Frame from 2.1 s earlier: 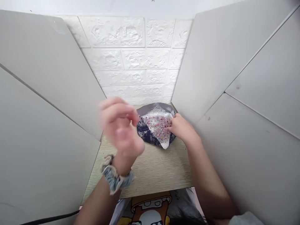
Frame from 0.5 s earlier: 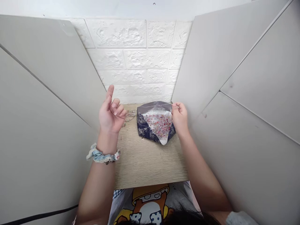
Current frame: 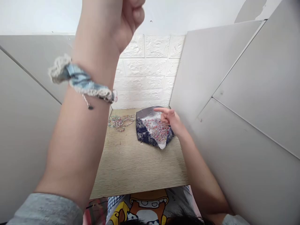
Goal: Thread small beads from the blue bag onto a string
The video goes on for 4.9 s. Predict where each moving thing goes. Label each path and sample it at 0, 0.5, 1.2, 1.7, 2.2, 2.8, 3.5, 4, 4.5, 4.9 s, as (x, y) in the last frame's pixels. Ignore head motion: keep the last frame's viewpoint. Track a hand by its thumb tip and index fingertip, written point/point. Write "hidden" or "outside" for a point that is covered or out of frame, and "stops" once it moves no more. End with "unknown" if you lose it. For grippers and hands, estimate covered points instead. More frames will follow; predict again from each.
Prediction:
thin white string: hidden hidden (160, 106) (149, 109) (161, 115) (120, 94) (164, 115) (163, 117) (147, 103) (99, 87)
right hand: (167, 108)/(155, 112) (156, 109)/(157, 119) (162, 109)/(163, 117) (164, 114)/(166, 121) (162, 115)/(162, 122) (163, 120)/(164, 127) (163, 115)/(164, 122) (163, 117)/(163, 123) (162, 116)/(163, 123) (167, 114)/(167, 121)

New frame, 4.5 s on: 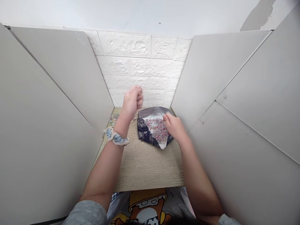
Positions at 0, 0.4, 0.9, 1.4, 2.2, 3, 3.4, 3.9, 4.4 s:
thin white string: (151, 102) (106, 84) (151, 107) (166, 116) (117, 91) (144, 110) (160, 115) (159, 116) (131, 98)
left hand: (143, 88)/(138, 95) (94, 77)/(98, 84) (145, 91)/(147, 100) (169, 118)/(163, 125) (104, 66)/(113, 82) (139, 89)/(143, 94) (162, 112)/(159, 119) (164, 116)/(156, 121) (130, 75)/(131, 90)
right hand: (165, 116)/(165, 123) (169, 115)/(169, 121) (166, 115)/(165, 121) (165, 117)/(163, 122) (166, 116)/(168, 123) (167, 114)/(164, 117) (162, 117)/(160, 120) (162, 118)/(159, 121) (166, 116)/(162, 116)

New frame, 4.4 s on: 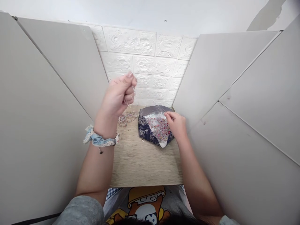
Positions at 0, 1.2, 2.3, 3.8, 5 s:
thin white string: (133, 95) (120, 96) (109, 94) (162, 117) (176, 123)
left hand: (133, 72)/(134, 86) (117, 70)/(120, 79) (85, 53)/(102, 64) (163, 113)/(160, 118) (179, 119)/(173, 127)
right hand: (167, 115)/(163, 115) (165, 118)/(160, 118) (160, 119)/(157, 121) (160, 119)/(160, 124) (177, 123)/(173, 128)

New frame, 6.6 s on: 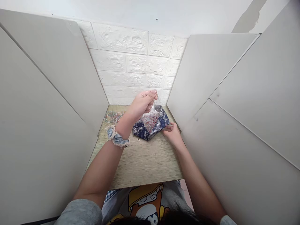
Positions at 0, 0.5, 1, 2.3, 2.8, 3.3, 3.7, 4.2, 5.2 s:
thin white string: (154, 106) (152, 104) (147, 100) (136, 103) (136, 102) (126, 96) (89, 76) (148, 109) (105, 97)
left hand: (158, 90)/(155, 100) (155, 86)/(152, 97) (149, 80)/(147, 93) (140, 92)/(140, 99) (139, 98)/(138, 105) (125, 75)/(124, 89) (57, 42)/(75, 68) (151, 109)/(141, 112) (101, 64)/(106, 75)

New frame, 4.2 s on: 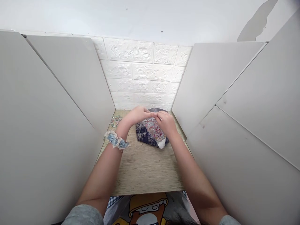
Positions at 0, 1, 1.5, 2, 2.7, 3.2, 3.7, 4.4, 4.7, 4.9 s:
thin white string: (153, 115) (113, 103) (154, 117) (150, 113) (108, 92) (150, 116) (143, 108) (147, 113) (155, 118) (151, 114)
left hand: (156, 115)/(146, 118) (111, 75)/(114, 85) (158, 118)/(147, 119) (154, 103)/(153, 110) (92, 68)/(104, 78) (153, 112)/(145, 115) (145, 98)/(146, 104) (151, 106)/(145, 111) (158, 119)/(150, 122) (156, 105)/(153, 111)

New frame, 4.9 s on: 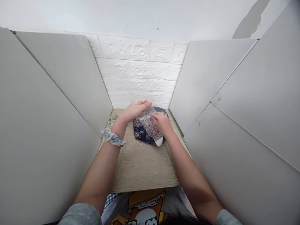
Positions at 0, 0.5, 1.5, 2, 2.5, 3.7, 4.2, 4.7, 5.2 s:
thin white string: (147, 112) (95, 92) (153, 116) (112, 98) (101, 93) (100, 93) (99, 92) (99, 93) (107, 98)
left hand: (152, 103)/(149, 109) (58, 56)/(81, 74) (155, 116)/(149, 120) (107, 75)/(110, 84) (74, 61)/(88, 78) (98, 67)/(101, 83) (96, 67)/(100, 83) (96, 67)/(100, 84) (113, 78)/(112, 89)
right hand: (151, 117)/(149, 119) (152, 119)/(151, 123) (152, 116)/(150, 116) (152, 114)/(149, 114) (155, 115)/(153, 118) (164, 94)/(163, 96) (175, 53)/(172, 54) outside/(183, 5) (164, 97)/(165, 95)

